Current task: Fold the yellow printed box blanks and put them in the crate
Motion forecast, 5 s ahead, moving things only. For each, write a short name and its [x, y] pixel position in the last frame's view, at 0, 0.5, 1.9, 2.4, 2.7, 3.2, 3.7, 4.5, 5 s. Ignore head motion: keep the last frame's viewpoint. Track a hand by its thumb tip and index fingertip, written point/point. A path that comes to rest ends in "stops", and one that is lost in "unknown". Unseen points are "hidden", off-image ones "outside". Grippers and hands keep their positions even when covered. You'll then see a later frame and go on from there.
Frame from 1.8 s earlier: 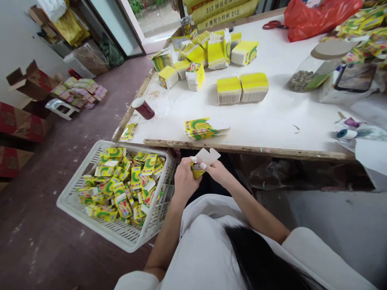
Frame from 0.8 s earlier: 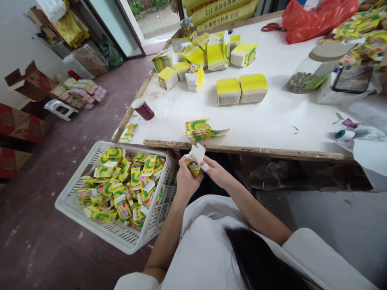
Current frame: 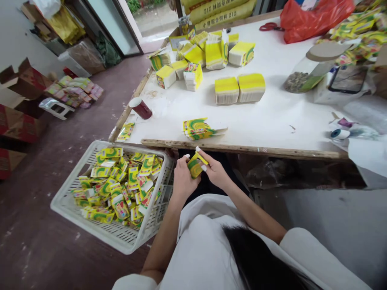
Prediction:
yellow printed box blank: [196, 126] [196, 126] [198, 127] [167, 167] [174, 165] [179, 173] [192, 170] [193, 165] [188, 168]
left hand: [198, 173]/[191, 157] [199, 175]/[193, 159] [167, 164]/[148, 158] [154, 166]/[172, 158] [158, 168]/[173, 161] [163, 167]/[159, 153] [198, 176]/[186, 159] [191, 171]/[189, 157] [196, 178]/[182, 157]
right hand: [200, 165]/[194, 150] [202, 176]/[195, 170] [205, 127]/[207, 124] [181, 178]/[184, 171] [184, 174]/[183, 166] [193, 169]/[188, 173] [196, 160]/[192, 157] [194, 167]/[202, 168] [195, 173]/[194, 173]

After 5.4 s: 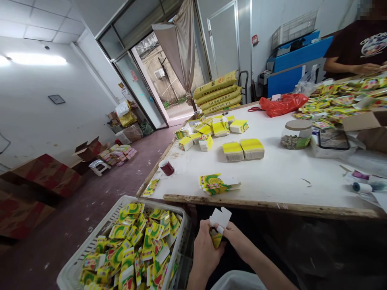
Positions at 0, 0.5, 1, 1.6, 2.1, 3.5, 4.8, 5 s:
yellow printed box blank: [211, 180] [211, 180] [211, 180] [211, 180] [211, 180] [212, 181] [201, 225] [204, 234]
left hand: [221, 244]/[214, 228] [215, 242]/[208, 222] [216, 242]/[210, 227] [218, 244]/[208, 222] [201, 226]/[194, 218] [156, 235]/[150, 243] [188, 223]/[189, 219] [202, 241]/[193, 216]
right hand: [213, 222]/[206, 224] [219, 228]/[208, 213] [219, 239]/[210, 228] [221, 242]/[209, 229] [222, 237]/[214, 231] [220, 186]/[220, 181] [215, 225]/[212, 227] [216, 230]/[209, 237]

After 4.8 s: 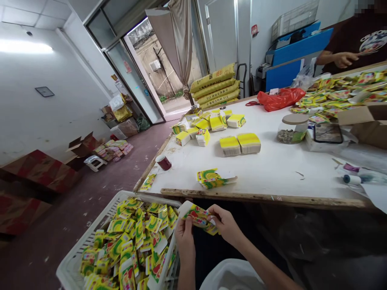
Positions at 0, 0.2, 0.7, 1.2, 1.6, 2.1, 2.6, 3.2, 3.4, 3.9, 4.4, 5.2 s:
yellow printed box blank: [198, 217] [200, 226] [195, 216] [207, 227] [208, 218] [210, 222] [205, 224] [205, 224] [206, 220] [208, 216] [209, 218] hidden
left hand: [184, 216]/[186, 212] [199, 233]/[190, 209] [206, 224]/[193, 210] [218, 231]/[200, 212] [214, 226]/[198, 210] [220, 239]/[213, 218] [211, 236]/[205, 219] [209, 236]/[202, 218] [208, 226]/[195, 210] [201, 216]/[196, 210] [206, 218]/[201, 211] [181, 213]/[180, 206]
right hand: [211, 218]/[208, 219] [212, 222]/[206, 229] [209, 229]/[203, 221] [208, 216]/[203, 224] [213, 211]/[202, 211] [208, 233]/[200, 211] [216, 227]/[204, 222] [213, 233]/[206, 228] [217, 229]/[208, 220] [215, 225]/[211, 213] [212, 209]/[213, 206] [214, 188]/[213, 183]

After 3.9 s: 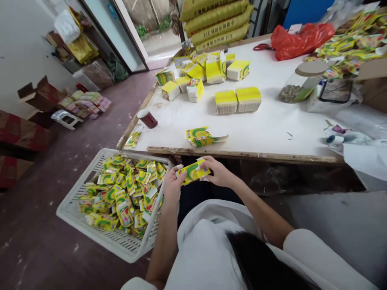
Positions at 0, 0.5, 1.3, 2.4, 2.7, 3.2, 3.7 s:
yellow printed box blank: [198, 133] [198, 133] [193, 136] [193, 171] [189, 165] [193, 167] [199, 170]
left hand: [188, 172]/[182, 167] [192, 173]/[187, 167] [167, 169]/[166, 163] [200, 182]/[191, 168] [201, 176]/[185, 163] [203, 176]/[184, 160] [202, 181]/[194, 167]
right hand: [200, 178]/[197, 169] [198, 166]/[200, 163] [202, 147]/[202, 142] [195, 171]/[189, 176] [198, 170]/[200, 167] [202, 162]/[193, 167] [194, 169]/[188, 167]

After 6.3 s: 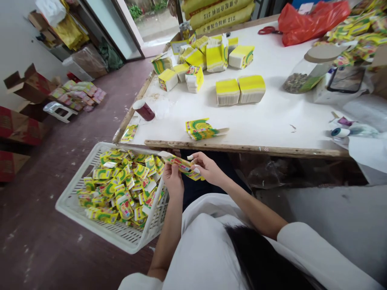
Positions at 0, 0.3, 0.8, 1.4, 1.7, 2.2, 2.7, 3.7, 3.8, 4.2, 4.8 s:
yellow printed box blank: [182, 165] [185, 159] [183, 160] [185, 163] [185, 162] [187, 165] [194, 171] [193, 167] [193, 162] [200, 166] [194, 169]
left hand: [175, 163]/[177, 163] [182, 162]/[182, 159] [185, 160]/[181, 152] [184, 161]/[183, 157] [181, 162]/[182, 159] [184, 163]/[183, 161] [199, 184]/[187, 160] [206, 172]/[185, 156] [204, 171]/[182, 155] [205, 176]/[195, 165] [197, 177]/[191, 164]
right hand: [189, 169]/[189, 162] [193, 163]/[188, 160] [191, 166]/[183, 156] [192, 168]/[187, 157] [193, 166]/[191, 162] [195, 166]/[198, 168] [201, 169]/[197, 174] [200, 158]/[193, 168] [205, 157]/[194, 165] [196, 165]/[188, 161] [200, 169]/[191, 158]

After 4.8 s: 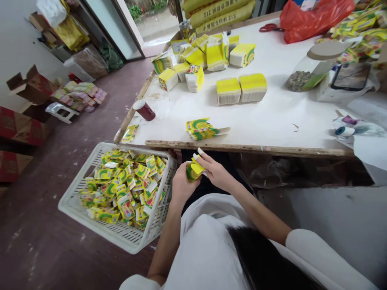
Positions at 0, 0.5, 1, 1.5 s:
right hand: [201, 169]/[191, 158] [202, 172]/[193, 164] [209, 130]/[208, 124] [208, 131]/[210, 124]

